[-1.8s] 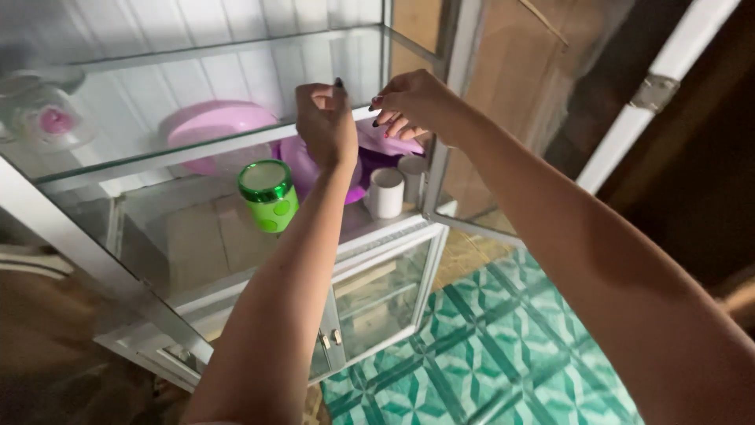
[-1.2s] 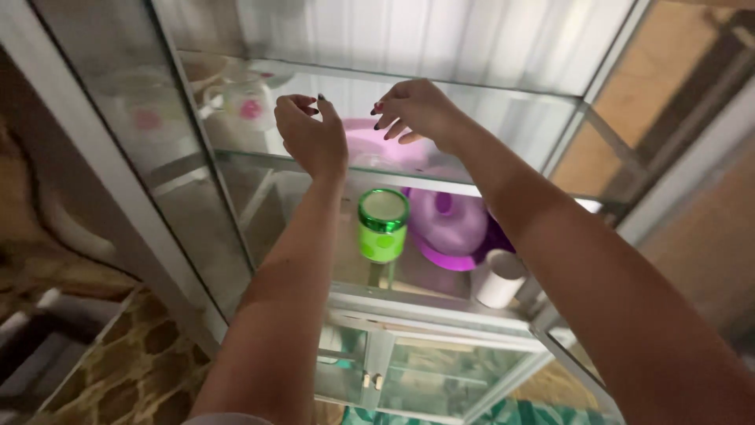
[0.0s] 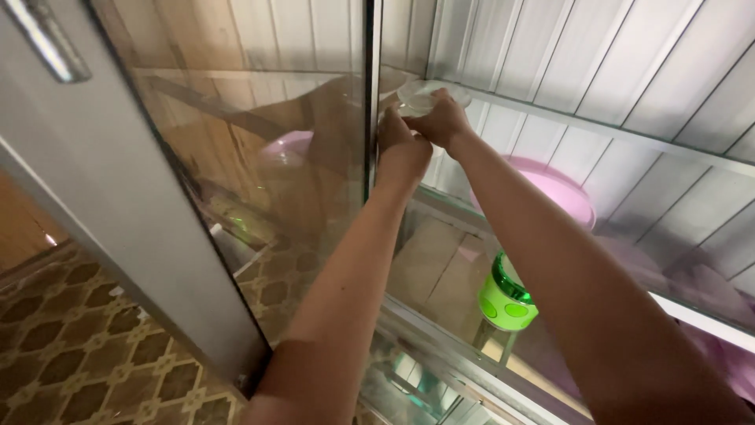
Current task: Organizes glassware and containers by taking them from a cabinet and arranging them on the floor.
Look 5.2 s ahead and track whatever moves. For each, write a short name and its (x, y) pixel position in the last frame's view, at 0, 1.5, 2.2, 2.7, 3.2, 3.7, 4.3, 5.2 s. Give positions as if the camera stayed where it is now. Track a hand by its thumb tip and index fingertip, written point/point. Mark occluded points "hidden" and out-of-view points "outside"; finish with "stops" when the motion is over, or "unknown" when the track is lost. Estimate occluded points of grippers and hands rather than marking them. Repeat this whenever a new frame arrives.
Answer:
glass mug with pink rose print: (418, 103) outside hidden hidden hidden hidden outside outside
left hand: (415, 138)/(397, 104) (748, 184)/(738, 127) outside unknown
right hand: (399, 123)/(430, 98) outside unknown

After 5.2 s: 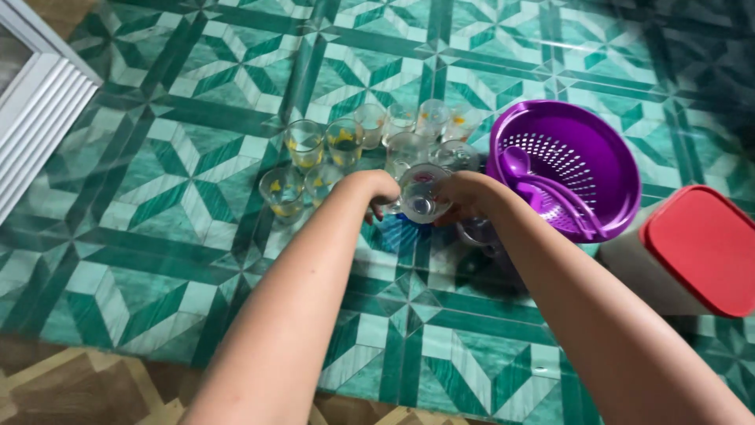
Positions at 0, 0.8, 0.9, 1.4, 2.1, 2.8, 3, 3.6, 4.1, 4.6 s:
glass mug with pink rose print: (423, 194) (387, 237) (386, 238) (389, 239) (383, 245) (392, 265) stops
left hand: (395, 202)/(390, 207) (364, 234)/(362, 243) (363, 233)/(361, 243) (362, 234)/(361, 245) (358, 228)/(357, 231) (367, 179)/(365, 184) (355, 105)/(368, 116) outside unknown
right hand: (433, 201)/(429, 199) (396, 244)/(392, 238) (394, 245)/(390, 235) (395, 245)/(395, 235) (390, 238)/(409, 240) (427, 138)/(426, 160) (427, 99)/(419, 120) outside unknown

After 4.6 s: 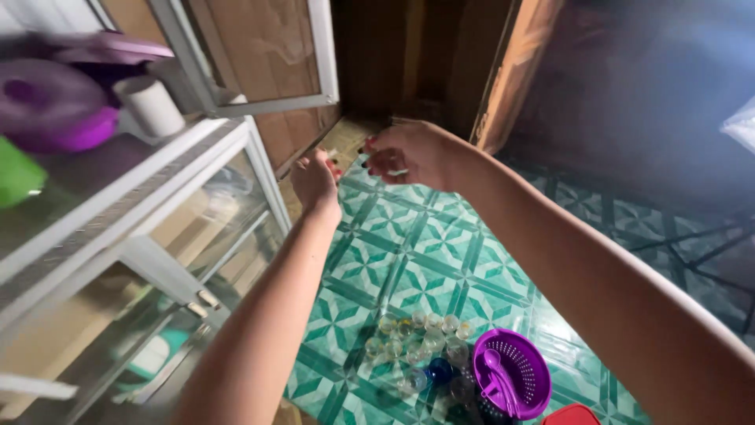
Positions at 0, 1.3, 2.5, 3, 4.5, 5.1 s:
left hand: (319, 149)/(322, 158) outside outside outside outside outside
right hand: (374, 142)/(371, 150) outside outside outside outside outside

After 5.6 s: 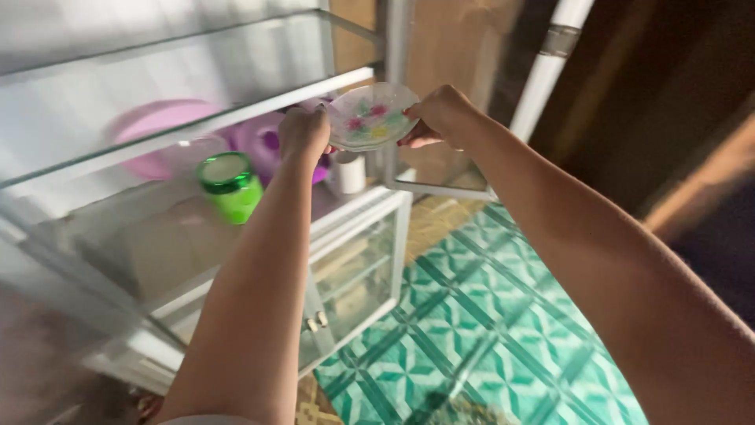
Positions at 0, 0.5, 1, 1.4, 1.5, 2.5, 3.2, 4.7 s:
floral glass plate: (370, 117) (550, 182) outside outside outside outside outside outside
left hand: (319, 104)/(322, 128) (481, 152)/(478, 175) (663, 267)/(659, 280) outside outside outside outside outside
right hand: (404, 112)/(406, 125) (574, 177)/(573, 194) outside outside outside outside outside outside

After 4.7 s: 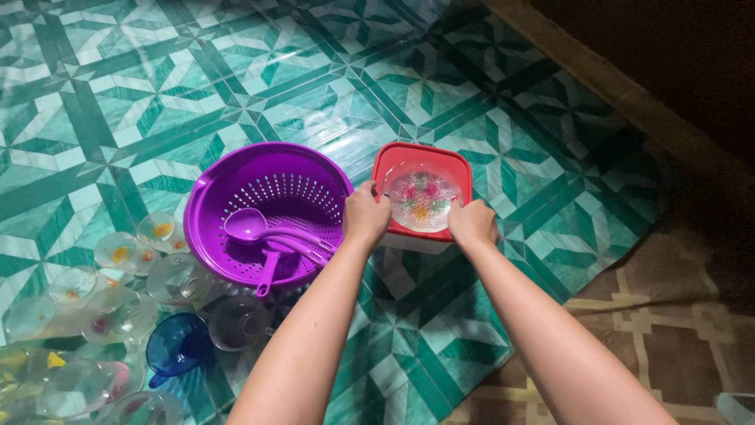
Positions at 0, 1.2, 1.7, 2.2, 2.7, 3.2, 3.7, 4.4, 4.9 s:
floral glass plate: (421, 198) (474, 171) (474, 171) (474, 171) hidden hidden hidden hidden hidden
left hand: (383, 195)/(372, 181) outside unknown
right hand: (457, 197)/(468, 213) outside unknown

